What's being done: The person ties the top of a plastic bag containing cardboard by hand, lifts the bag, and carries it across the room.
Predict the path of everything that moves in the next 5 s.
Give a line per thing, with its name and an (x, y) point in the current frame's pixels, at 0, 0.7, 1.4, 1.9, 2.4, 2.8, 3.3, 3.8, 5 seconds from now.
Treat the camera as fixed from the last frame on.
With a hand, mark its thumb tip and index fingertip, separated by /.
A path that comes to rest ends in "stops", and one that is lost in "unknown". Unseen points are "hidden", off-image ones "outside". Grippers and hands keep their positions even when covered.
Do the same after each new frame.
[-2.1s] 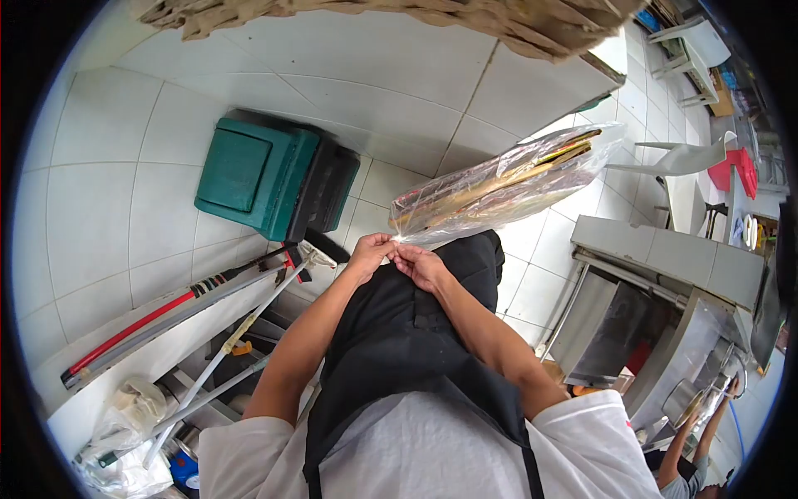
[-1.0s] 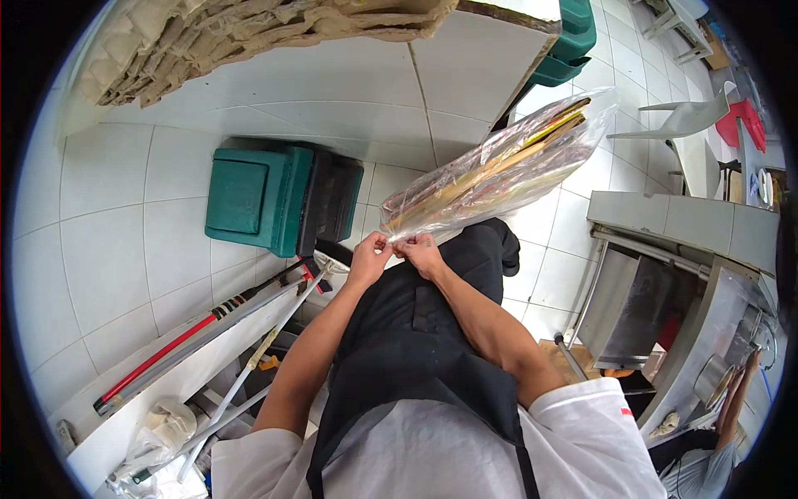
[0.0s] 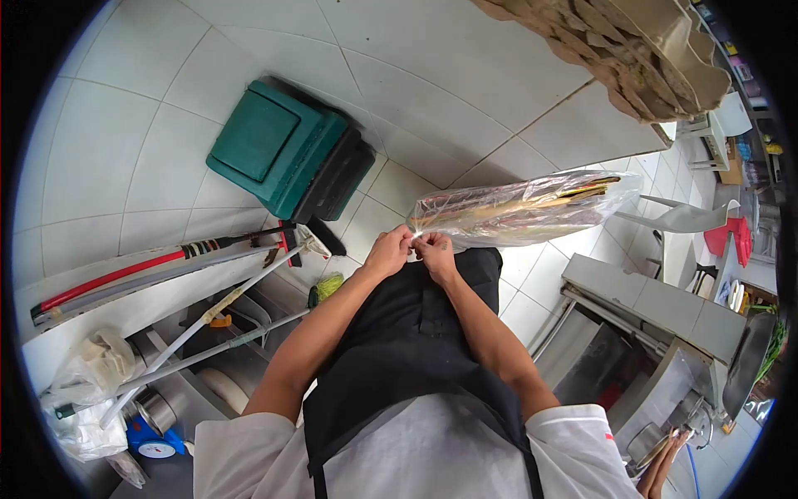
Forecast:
left hand: (410, 237)/(410, 236) (412, 236)/(413, 235) (413, 235)/(409, 232) (416, 240)/(409, 235) (415, 243)/(415, 237) (411, 238)/(406, 234) (411, 228)/(407, 238) (414, 221)/(423, 233) (409, 240)/(409, 242)

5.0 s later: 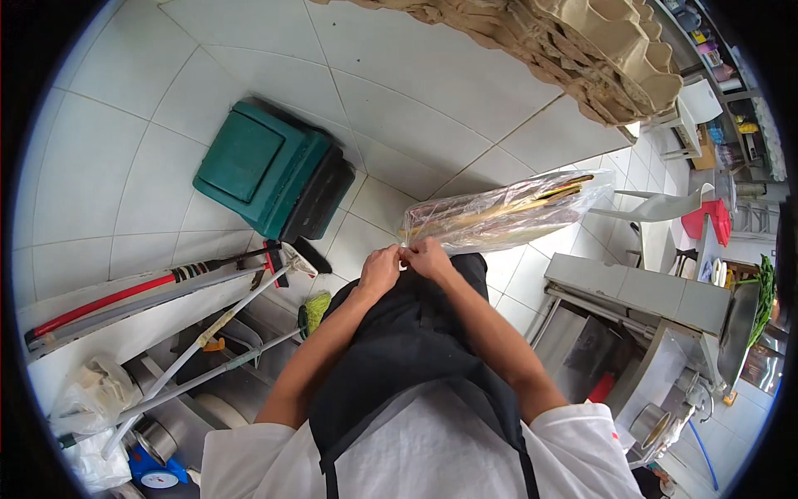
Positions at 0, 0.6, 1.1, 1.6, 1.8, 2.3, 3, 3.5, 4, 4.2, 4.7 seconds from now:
left hand: (400, 250)/(400, 252) (397, 251)/(400, 251) (401, 254)/(400, 255) (402, 243)/(402, 234) (403, 246)/(404, 238) (405, 244)/(408, 239) (409, 233)/(416, 240) (406, 243)/(409, 252) (406, 254)/(409, 250) (409, 252)/(411, 249) (404, 241)/(420, 249)

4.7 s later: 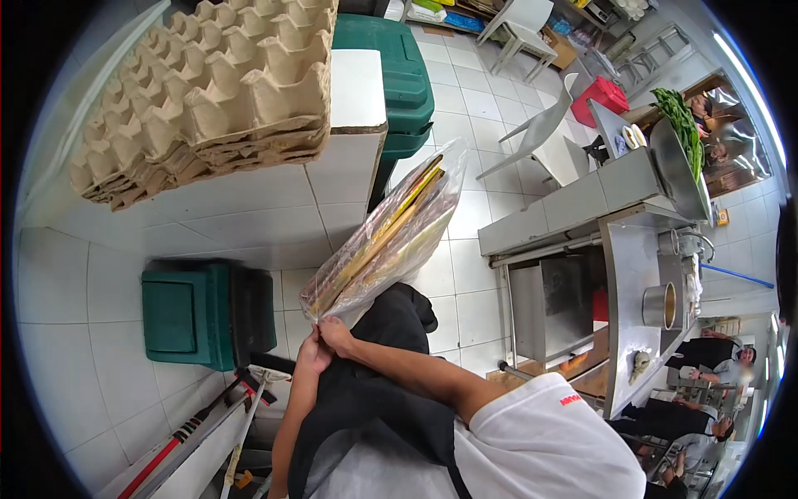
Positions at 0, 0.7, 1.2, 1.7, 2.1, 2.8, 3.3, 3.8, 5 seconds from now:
clear plastic bag of flattened cardboard: (387, 237) (385, 237) (393, 235) (389, 237) (388, 236) (382, 252) (348, 278) (329, 288) (341, 280)
left hand: (314, 319)/(332, 317) (322, 319)/(323, 318) (319, 318)/(322, 316) (316, 321)/(321, 323) (313, 314)/(322, 327) (302, 334)/(311, 334) (259, 351)/(267, 356) (233, 343)/(242, 346) (402, 242)/(405, 243)
right hand: (321, 318)/(316, 325) (323, 322)/(320, 326) (320, 328)/(319, 325) (372, 297)/(372, 304) (464, 184)/(472, 193) (459, 143)/(461, 149) (474, 155)/(475, 166) (446, 183)/(447, 191) (419, 186)/(429, 193)

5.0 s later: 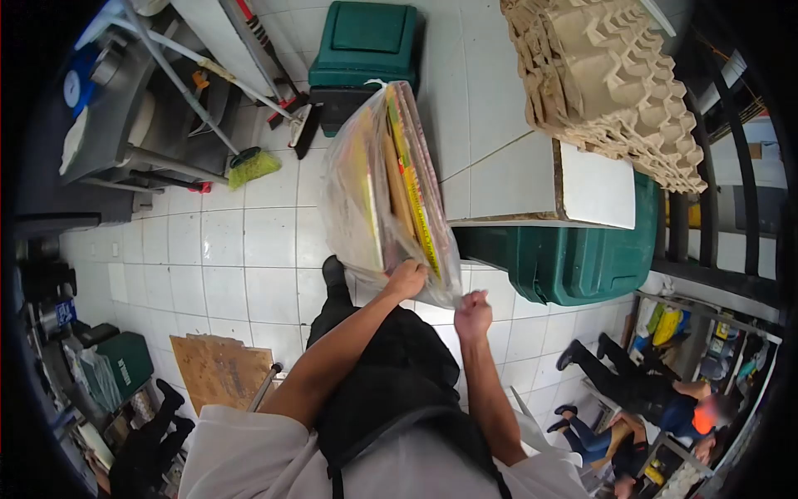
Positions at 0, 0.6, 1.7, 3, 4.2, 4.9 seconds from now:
left hand: (426, 262)/(424, 267) (443, 279)/(440, 286) (418, 306)/(414, 308) (415, 320)/(406, 328) (434, 308)/(426, 306) (428, 312)/(410, 322)
right hand: (484, 285)/(477, 294) (464, 297)/(453, 309) (422, 329)/(416, 337) (417, 309)/(426, 311) (432, 290)/(419, 297) (434, 292)/(429, 305)

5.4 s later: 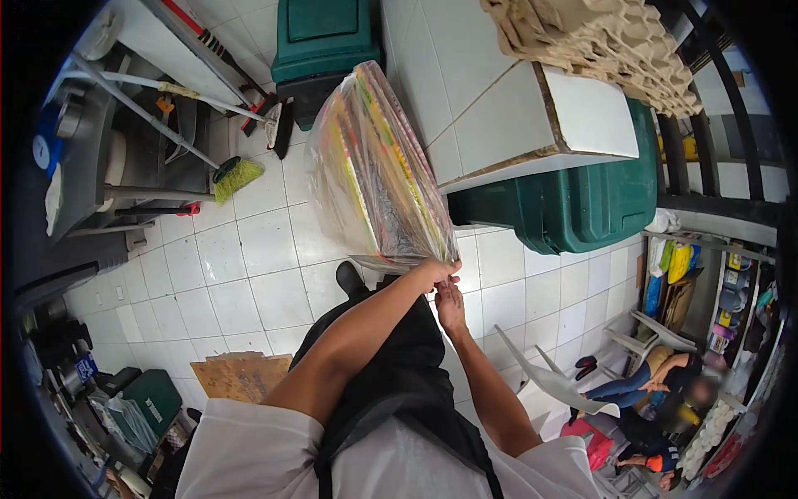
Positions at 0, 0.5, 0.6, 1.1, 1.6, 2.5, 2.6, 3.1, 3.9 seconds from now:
clear plastic bag of flattened cardboard: (380, 172) (388, 172) (388, 172) (380, 172) (356, 188) (353, 185) (355, 180) (364, 177) (378, 168)
left hand: (466, 257)/(461, 264) (447, 267)/(439, 271) (447, 269)/(437, 272) (435, 271)/(431, 271) (433, 277)/(429, 271) (429, 279)/(427, 269) (430, 277)/(428, 268) (426, 279)/(423, 275) (433, 285)/(439, 271)
right hand: (446, 277)/(436, 284) (447, 282)/(438, 296) (445, 281)/(438, 296) (409, 273)/(412, 266) (397, 261)/(403, 256) (436, 255)/(437, 252) (438, 251)/(439, 249) (428, 254)/(433, 250) (441, 263)/(442, 265)

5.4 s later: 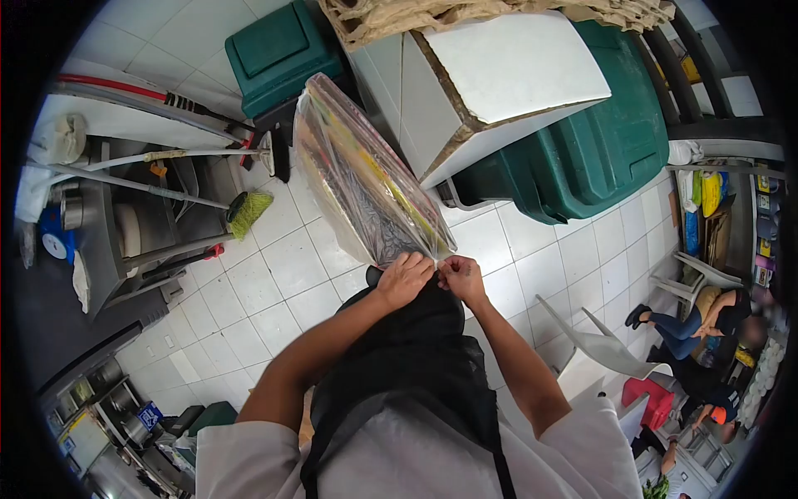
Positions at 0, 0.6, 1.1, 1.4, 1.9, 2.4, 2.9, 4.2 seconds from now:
clear plastic bag of flattened cardboard: (369, 178) (372, 179) (373, 179) (374, 174) (374, 173) (374, 175) (361, 172) (381, 193)
left hand: (428, 274)/(432, 266) (437, 268)/(435, 263) (432, 265)/(433, 257) (427, 266)/(435, 261) (430, 266)/(436, 259) (437, 262)/(437, 259) (433, 239)/(434, 242) (432, 237)/(432, 237)
right hand: (444, 258)/(443, 267) (445, 260)/(443, 267) (444, 260)/(442, 268) (444, 258)/(443, 266) (450, 254)/(451, 260) (447, 253)/(448, 256) (440, 242)/(440, 242) (432, 239)/(428, 239)

